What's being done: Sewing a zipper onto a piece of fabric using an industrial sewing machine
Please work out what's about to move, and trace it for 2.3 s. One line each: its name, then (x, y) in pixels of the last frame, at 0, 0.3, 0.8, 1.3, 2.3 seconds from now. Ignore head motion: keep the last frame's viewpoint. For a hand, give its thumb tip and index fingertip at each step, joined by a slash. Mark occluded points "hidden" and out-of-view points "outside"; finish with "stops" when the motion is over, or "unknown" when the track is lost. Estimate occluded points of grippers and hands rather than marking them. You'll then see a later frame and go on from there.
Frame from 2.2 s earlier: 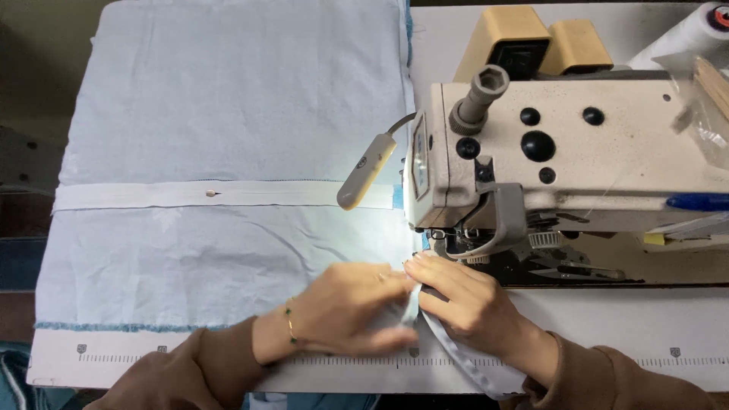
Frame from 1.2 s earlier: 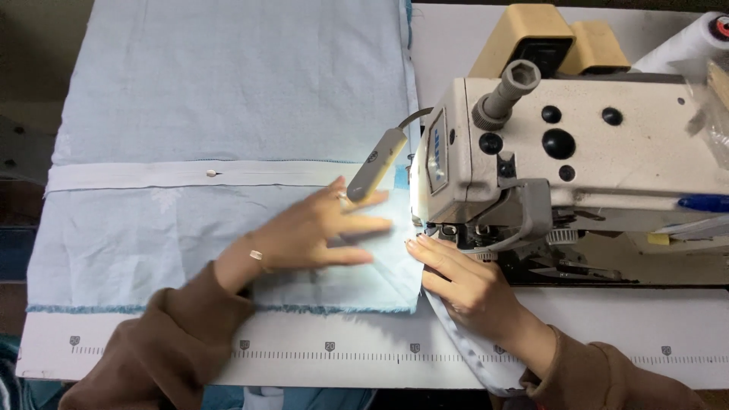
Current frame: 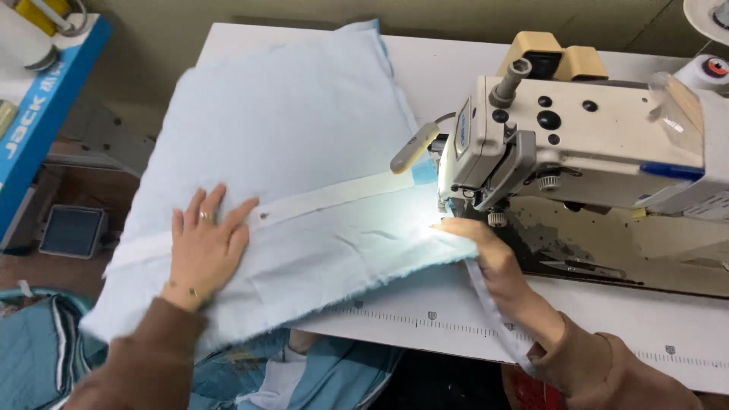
light blue fabric cover with zipper: (273, 182) (251, 308) (300, 294) (315, 242) (319, 290)
long white tape strip: (492, 313) (492, 306) (481, 320) (444, 330) (456, 356)
left hand: (247, 229)/(257, 202) (365, 399)/(320, 350) (420, 242)/(405, 247) (417, 223)/(435, 223) (452, 259)/(444, 259)
right hand: (451, 250)/(441, 246) (461, 231)/(449, 238) (453, 284)/(449, 273) (422, 292)/(423, 279) (450, 239)/(442, 221)

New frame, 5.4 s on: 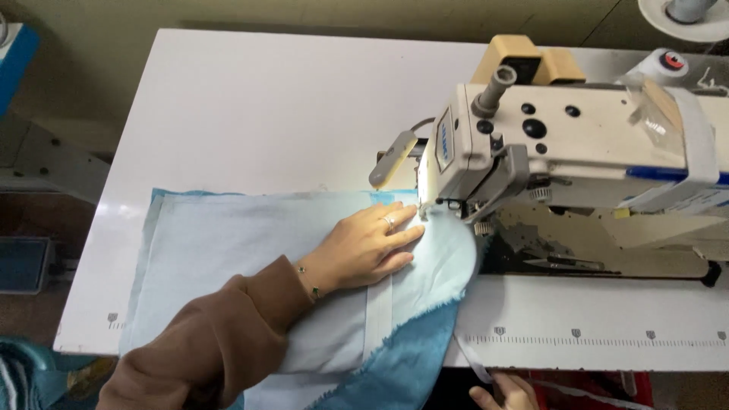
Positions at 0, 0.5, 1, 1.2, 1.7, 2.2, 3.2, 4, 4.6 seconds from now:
light blue fabric cover with zipper: (313, 313) (303, 333) (299, 325) (290, 322) (293, 333) (299, 367) (296, 355) (307, 366) (303, 376)
long white tape strip: (478, 370) outside (414, 393) (418, 397) outside outside outside outside outside
left hand: (409, 255)/(416, 234) outside (218, 298)/(183, 256) (212, 265)/(175, 227) (358, 401)/(318, 386) outside outside outside (239, 303)/(202, 259)
right hand: (466, 387)/(470, 377) outside (380, 400)/outside outside outside outside outside outside outside

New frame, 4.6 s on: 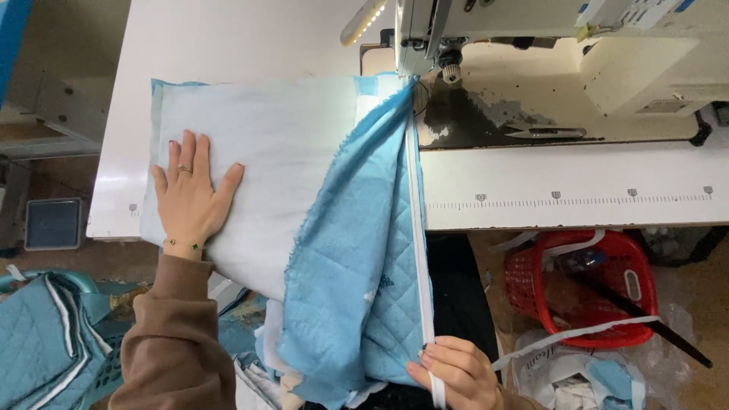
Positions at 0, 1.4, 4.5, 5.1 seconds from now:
light blue fabric cover with zipper: (298, 222) (320, 219) (333, 182) (334, 152)
long white tape strip: (427, 325) (517, 347) hidden hidden
left hand: (240, 167)/(207, 138) (457, 370)/(442, 322) (409, 61)/(399, 61) (397, 35)/(396, 36)
right hand: (411, 374)/(418, 365) (453, 365)/(442, 378) unknown

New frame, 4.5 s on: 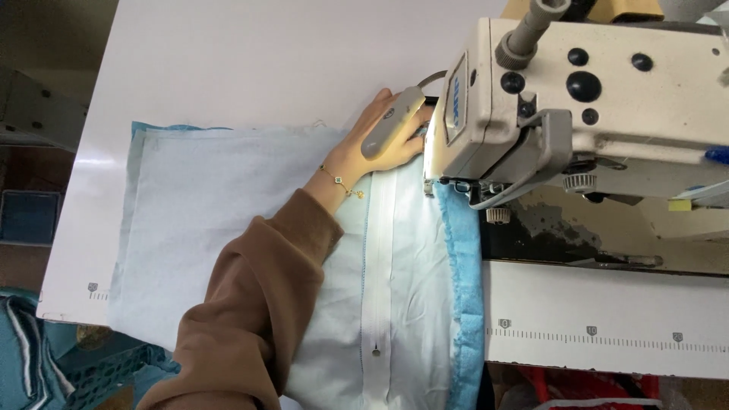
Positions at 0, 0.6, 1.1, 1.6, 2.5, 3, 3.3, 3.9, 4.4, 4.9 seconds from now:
light blue fabric cover with zipper: (325, 279) (328, 246) (325, 223) (278, 280) (297, 302) (298, 352) (294, 391) (299, 396) outside outside
long white tape strip: hidden hidden hidden (438, 403) outside outside outside outside outside outside
left hand: (429, 143)/(417, 139) (420, 111)/(417, 110) (432, 61)/(415, 54) (186, 263)/(145, 218) outside outside outside outside outside outside

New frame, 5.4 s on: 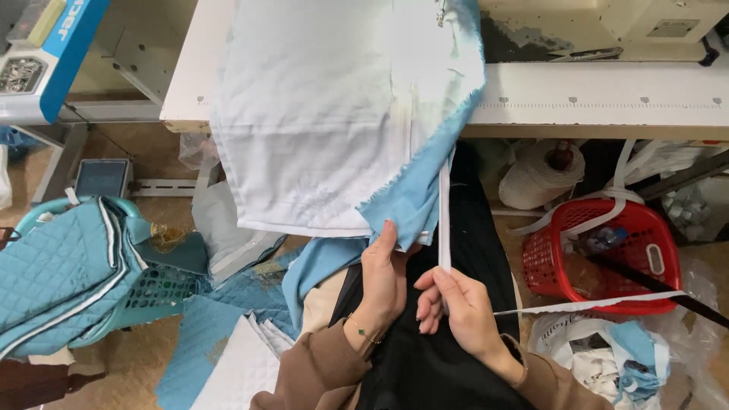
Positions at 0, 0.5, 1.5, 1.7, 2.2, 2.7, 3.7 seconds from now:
light blue fabric cover with zipper: (344, 97) (339, 92) (347, 95) (345, 94) (349, 88) (348, 86) (341, 72)
long white tape strip: (444, 253) (454, 248) (435, 260) (485, 293) (469, 264) (468, 257) (543, 233)
left hand: (389, 220)/(409, 232) (387, 248)/(388, 269) (423, 265)/(411, 281) (418, 259)/(402, 278) (424, 247)/(430, 250) (426, 246)/(434, 238) (412, 257)/(413, 254)
right hand: (438, 271)/(418, 289) (451, 273)/(431, 290) (424, 271)/(414, 289) (420, 272)/(417, 290) (455, 202)/(494, 159) (445, 186)/(478, 140) (429, 222)/(418, 212)

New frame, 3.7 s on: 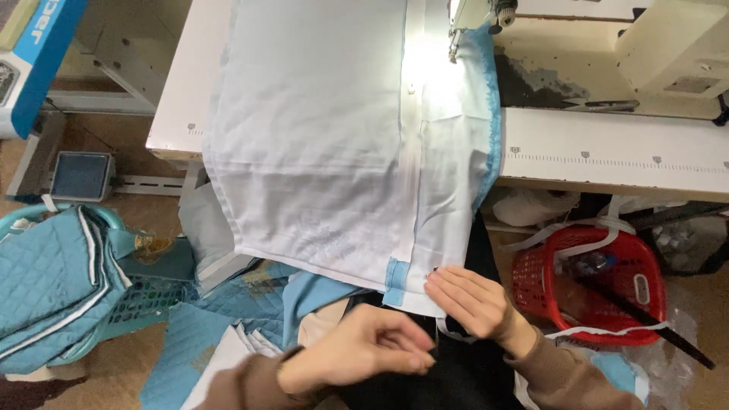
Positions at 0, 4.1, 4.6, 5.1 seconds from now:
light blue fabric cover with zipper: (351, 131) (360, 80) (369, 49) (366, 51)
left hand: (419, 340)/(420, 333) (448, 24)/(442, 11) outside outside

